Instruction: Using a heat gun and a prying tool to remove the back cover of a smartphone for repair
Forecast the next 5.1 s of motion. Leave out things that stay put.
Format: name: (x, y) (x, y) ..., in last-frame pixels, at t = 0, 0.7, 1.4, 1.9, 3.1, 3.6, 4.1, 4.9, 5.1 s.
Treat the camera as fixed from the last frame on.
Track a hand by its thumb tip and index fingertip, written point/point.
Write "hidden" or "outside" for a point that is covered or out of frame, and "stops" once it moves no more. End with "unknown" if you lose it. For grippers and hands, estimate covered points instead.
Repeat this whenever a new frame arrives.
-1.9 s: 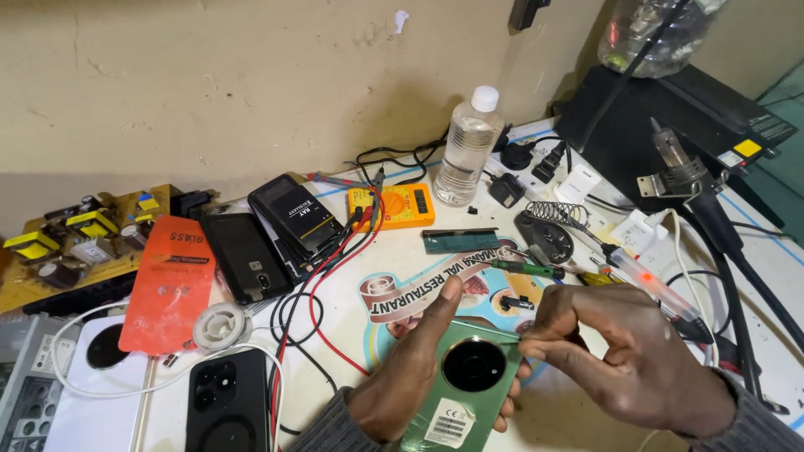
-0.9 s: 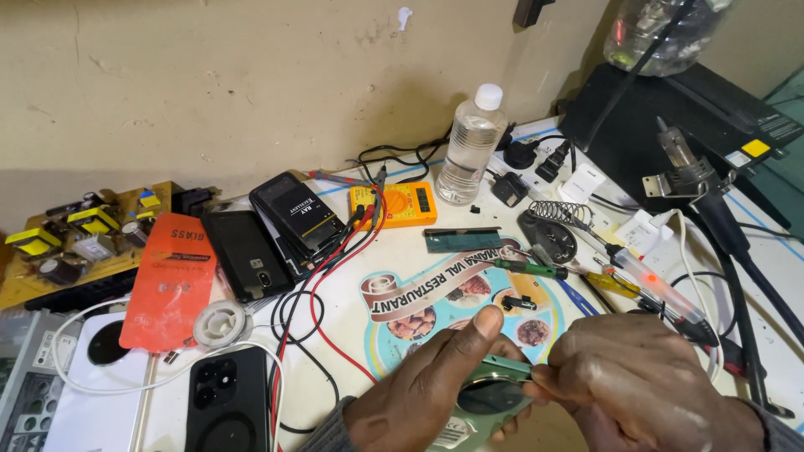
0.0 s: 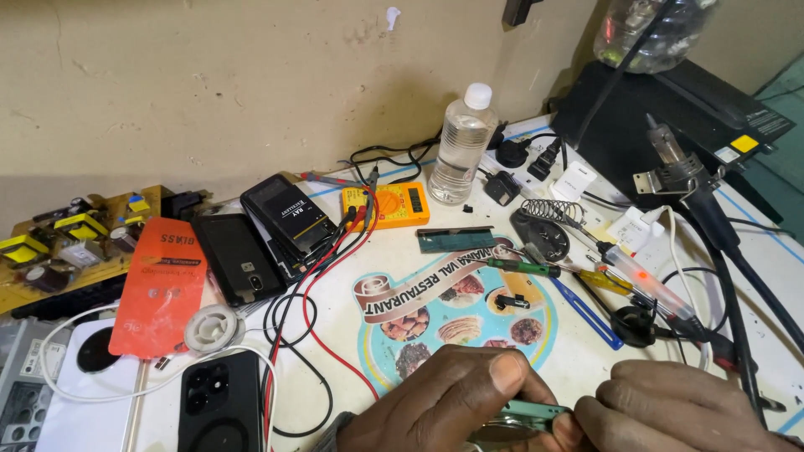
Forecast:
green smartphone with round camera: (513, 424) (525, 421) (502, 410) (501, 411) (450, 386) (444, 382) stops
small thin metal prying blade: hidden hidden hidden hidden (486, 331) (471, 333) (471, 329) (464, 341) (466, 341)
left hand: (560, 424)/(519, 339) outside/(526, 358) outside/(513, 338) outside/(520, 330) (421, 293)/(448, 296) (412, 284)/(453, 303) (405, 283)/(421, 276) (417, 297)/(430, 287) (420, 309)/(430, 287)
right hand: (571, 428)/(594, 409) (544, 406)/(607, 439) (527, 394)/(564, 419) (529, 392)/(576, 423) (488, 331)/(503, 351) (476, 335)/(487, 353) (477, 331)/(491, 347) (466, 346)/(486, 364) (471, 351)/(487, 367)

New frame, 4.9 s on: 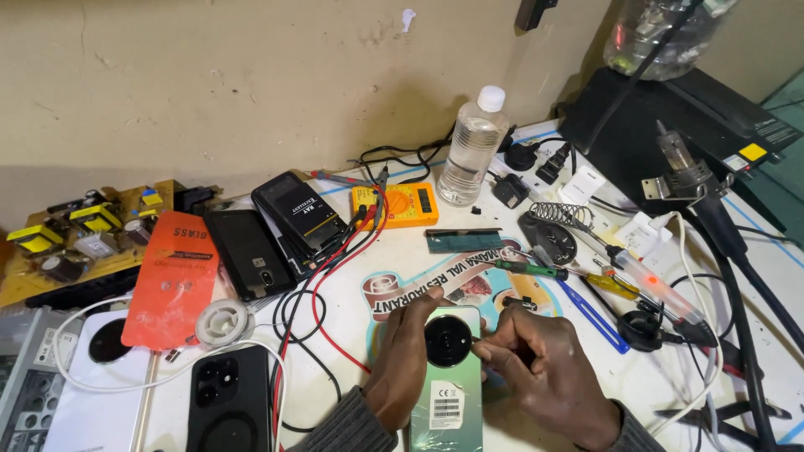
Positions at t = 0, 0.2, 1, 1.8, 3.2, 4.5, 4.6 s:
small thin metal prying blade: (474, 340) (475, 340) (466, 352) (475, 351) (470, 357) (464, 359) (464, 358)
left hand: (427, 295)/(439, 287) (429, 308)/(439, 287) (424, 301)/(440, 289) (437, 286)/(466, 298) (423, 283)/(452, 297) stops
right hand: (476, 345)/(495, 363) (481, 350)/(496, 366) (471, 357)/(499, 374) (486, 356)/(496, 368) (478, 350)/(499, 369) (471, 362)/(493, 384) (471, 363)/(492, 384)

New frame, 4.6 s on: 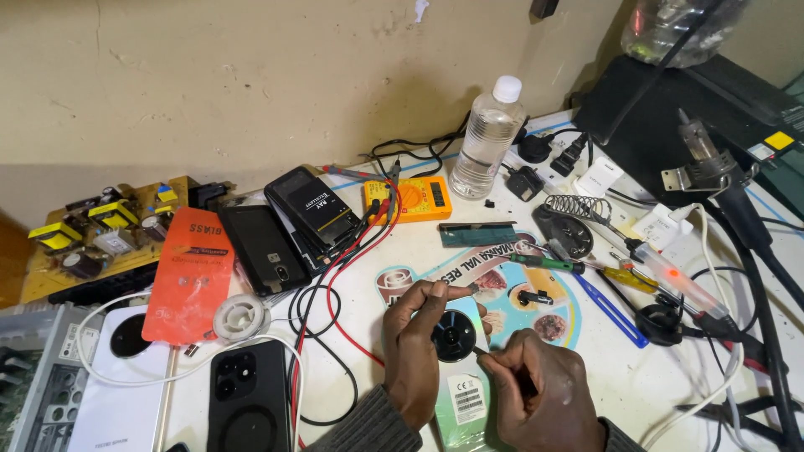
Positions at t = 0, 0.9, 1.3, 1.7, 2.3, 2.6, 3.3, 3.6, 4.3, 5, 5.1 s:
green smartphone with round camera: (462, 377) (465, 375) (464, 376) (462, 377) (464, 380) (464, 380) (471, 383) (471, 379) (469, 392) stops
small thin metal prying blade: (479, 352) (488, 353) (486, 338) (479, 334) (475, 337) (478, 337) (475, 339) (481, 341) hidden hidden hidden
left hand: (440, 283)/(468, 296) (428, 271)/(470, 296) (431, 275)/(471, 297) (432, 278)/(467, 298) (434, 277)/(469, 302) (437, 281)/(470, 299) (474, 298)/(468, 316) (474, 301)/(475, 317) (486, 304)/(478, 328) (492, 302)/(483, 322) (490, 301)/(484, 318)
right hand: (487, 357)/(508, 378) (496, 351)/(513, 364) (493, 340)/(508, 355) (481, 335)/(501, 351) (481, 339)/(499, 363) (484, 342)/(502, 363) (482, 340)/(498, 358) (490, 337)/(488, 347) (478, 346)/(506, 370) (477, 355)/(504, 370) (479, 353)/(506, 369)

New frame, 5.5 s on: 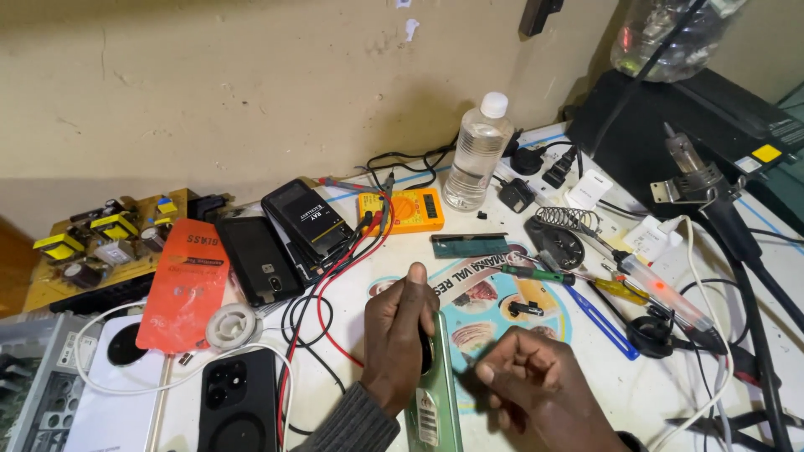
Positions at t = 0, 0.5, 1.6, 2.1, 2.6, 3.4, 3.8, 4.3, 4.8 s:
green smartphone with round camera: (435, 387) (434, 379) (457, 375) (486, 372) (490, 363) (479, 352) (487, 340) (502, 349) (505, 353)
small thin metal prying blade: (470, 362) hidden hidden hidden hidden hidden (537, 312) (557, 324) (553, 330)
left hand: (415, 271)/(424, 331) (390, 267)/(413, 332) (411, 292)/(441, 362) (473, 294)/(432, 270) (506, 301)/(474, 229) (529, 338)/(452, 260) (521, 348)/(468, 242) (528, 357)/(494, 262) (527, 362)/(498, 263)
right hand: (476, 367)/(487, 377) (446, 393)/(414, 373) (484, 407)/(432, 388) (517, 379)/(446, 379) (533, 360)/(484, 343) (492, 372)/(485, 381) (577, 319)/(573, 309) (572, 333)/(584, 334) (567, 347)/(593, 351)

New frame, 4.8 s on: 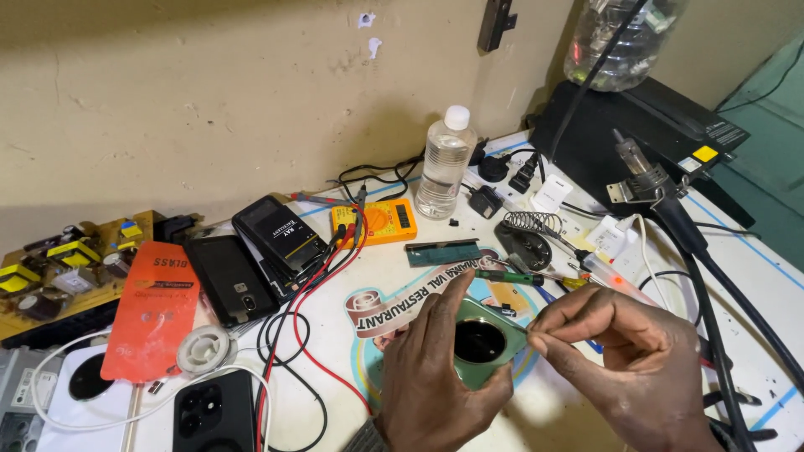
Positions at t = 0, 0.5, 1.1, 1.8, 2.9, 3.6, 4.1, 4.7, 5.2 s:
green smartphone with round camera: (477, 355) (489, 368) (488, 367) (485, 363) (491, 374) (462, 363) (467, 382) (467, 390) (466, 395)
small thin metal prying blade: (521, 330) (521, 332) (526, 337) (517, 331) (514, 344) (508, 344) hidden hidden hidden
left hand: (500, 362)/(466, 269) (512, 380)/(482, 280) (513, 378)/(478, 279) (510, 370)/(472, 275) (516, 384)/(496, 322) (508, 364)/(451, 325) (492, 389)/(434, 377) (457, 382)/(436, 395) (466, 380)/(436, 396)
right hand: (535, 345)/(559, 348) (532, 342)/(553, 344) (537, 350)/(560, 355) (527, 338)/(553, 348) (523, 348)/(554, 357) (517, 360)/(539, 360) (535, 420)/(510, 408) (513, 411)/(513, 401) (504, 401)/(498, 413)

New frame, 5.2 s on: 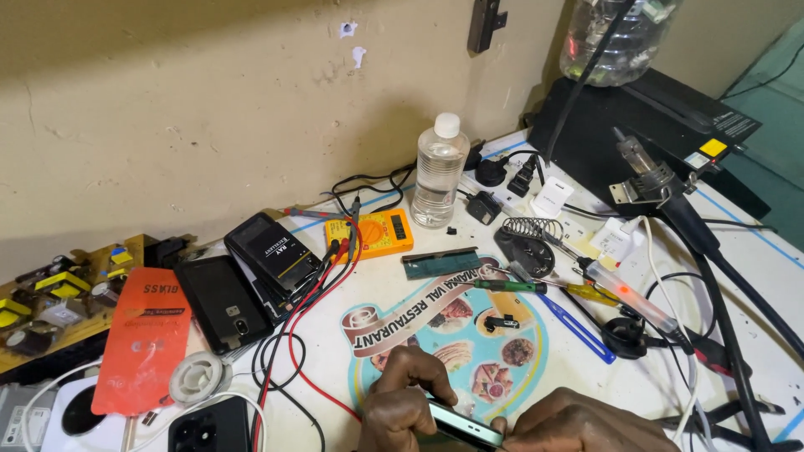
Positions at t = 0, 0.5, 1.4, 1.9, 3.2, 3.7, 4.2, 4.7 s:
green smartphone with round camera: (462, 429) (466, 439) (465, 388) (487, 385) (491, 406) (488, 398) (493, 408) (438, 378)
small thin metal prying blade: hidden hidden hidden (539, 367) (545, 365) (533, 351) (535, 356) (518, 323)
left hand: (461, 415)/(432, 430) (459, 415)/(429, 439) (498, 409)/(452, 320) (524, 385)/(473, 322) (521, 409)/(506, 346) (532, 422)/(502, 346) outside/(505, 357) (453, 363)/(430, 288)
right hand: (502, 437)/(495, 450) (509, 442)/outside (516, 410)/(527, 404) (548, 373)/(563, 373) (550, 367)/(554, 373) (542, 356)/(552, 363) (544, 363)/(547, 362) (536, 334)/(533, 332)

